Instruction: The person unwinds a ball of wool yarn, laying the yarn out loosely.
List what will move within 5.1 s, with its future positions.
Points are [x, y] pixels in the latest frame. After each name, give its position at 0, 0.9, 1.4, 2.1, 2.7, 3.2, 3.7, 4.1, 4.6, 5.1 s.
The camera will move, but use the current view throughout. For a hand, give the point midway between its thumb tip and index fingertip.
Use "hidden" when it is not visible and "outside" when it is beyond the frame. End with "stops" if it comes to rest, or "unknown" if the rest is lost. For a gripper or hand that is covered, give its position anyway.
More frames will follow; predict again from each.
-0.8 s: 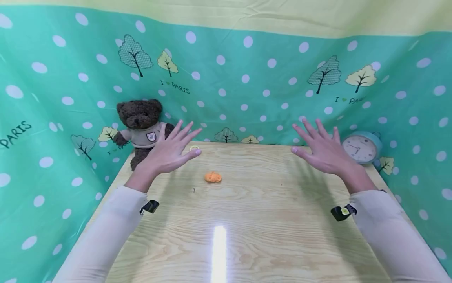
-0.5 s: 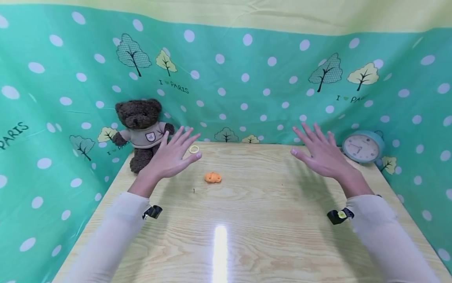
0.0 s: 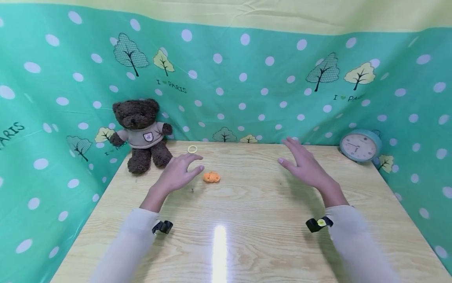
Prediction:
small orange ball of yarn: [211, 178] [210, 177] [216, 178] [233, 177] [233, 177] [235, 175] [232, 170] [229, 169] [230, 172] [226, 168]
left hand: [200, 162] [204, 178] [210, 181] [227, 181] [229, 181] [228, 179] [226, 174] [223, 173] [223, 176] [220, 173]
right hand: [280, 150] [245, 163] [239, 169] [234, 174] [235, 175] [241, 170] [252, 171] [262, 170] [273, 165] [287, 164]

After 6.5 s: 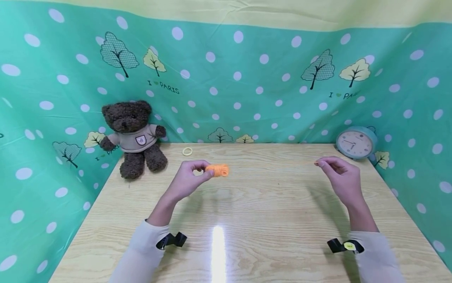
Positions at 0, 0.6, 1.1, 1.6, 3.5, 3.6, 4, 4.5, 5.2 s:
small orange ball of yarn: [218, 170] [215, 167] [213, 164] [209, 162] [199, 159] [200, 160] [208, 164] stops
left hand: [212, 174] [209, 172] [206, 169] [203, 166] [192, 162] [194, 163] [202, 168] stops
right hand: [319, 162] [333, 162] [346, 162] [354, 165] [378, 180] [375, 182] [374, 182] [378, 173] [304, 151]

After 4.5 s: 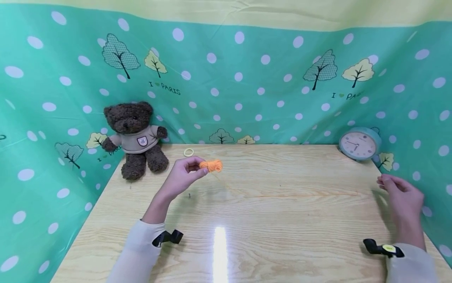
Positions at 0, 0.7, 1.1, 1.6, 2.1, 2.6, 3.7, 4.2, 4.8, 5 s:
right hand: [382, 175] [306, 153] [278, 155] [246, 166] [224, 182] [224, 184] [264, 159] [278, 154] [293, 157] [297, 158]

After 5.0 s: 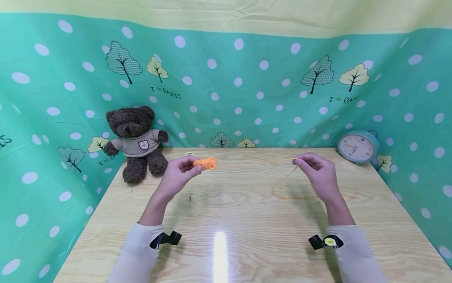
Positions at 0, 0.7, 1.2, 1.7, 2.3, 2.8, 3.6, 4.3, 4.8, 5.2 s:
small orange ball of yarn: [206, 164] [204, 164] [204, 164] [203, 163] [203, 163] [202, 162] [198, 161] [199, 163] [194, 160] [191, 158]
left hand: [199, 168] [198, 167] [198, 167] [197, 167] [196, 167] [195, 166] [192, 165] [191, 165] [187, 163] [185, 162]
right hand: [296, 160] [314, 155] [323, 160] [334, 161] [346, 163] [357, 164] [370, 174] [379, 174] [380, 177] unknown

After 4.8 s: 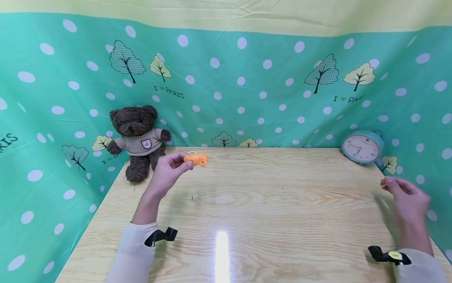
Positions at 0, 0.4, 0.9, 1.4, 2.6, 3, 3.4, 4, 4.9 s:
small orange ball of yarn: [196, 160] [193, 158] [188, 156] [186, 157] [194, 160] stops
left hand: [189, 163] [187, 161] [181, 159] [178, 160] [187, 162] stops

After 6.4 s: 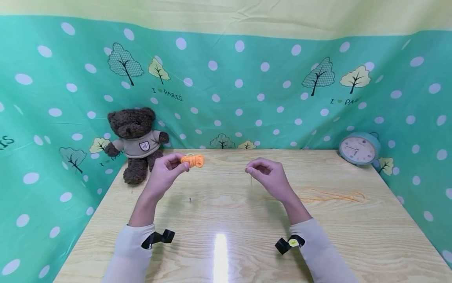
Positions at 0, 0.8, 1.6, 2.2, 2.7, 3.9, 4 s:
right hand: [245, 170] [273, 166] [291, 163] [309, 159] [322, 157] [350, 154] [351, 154]

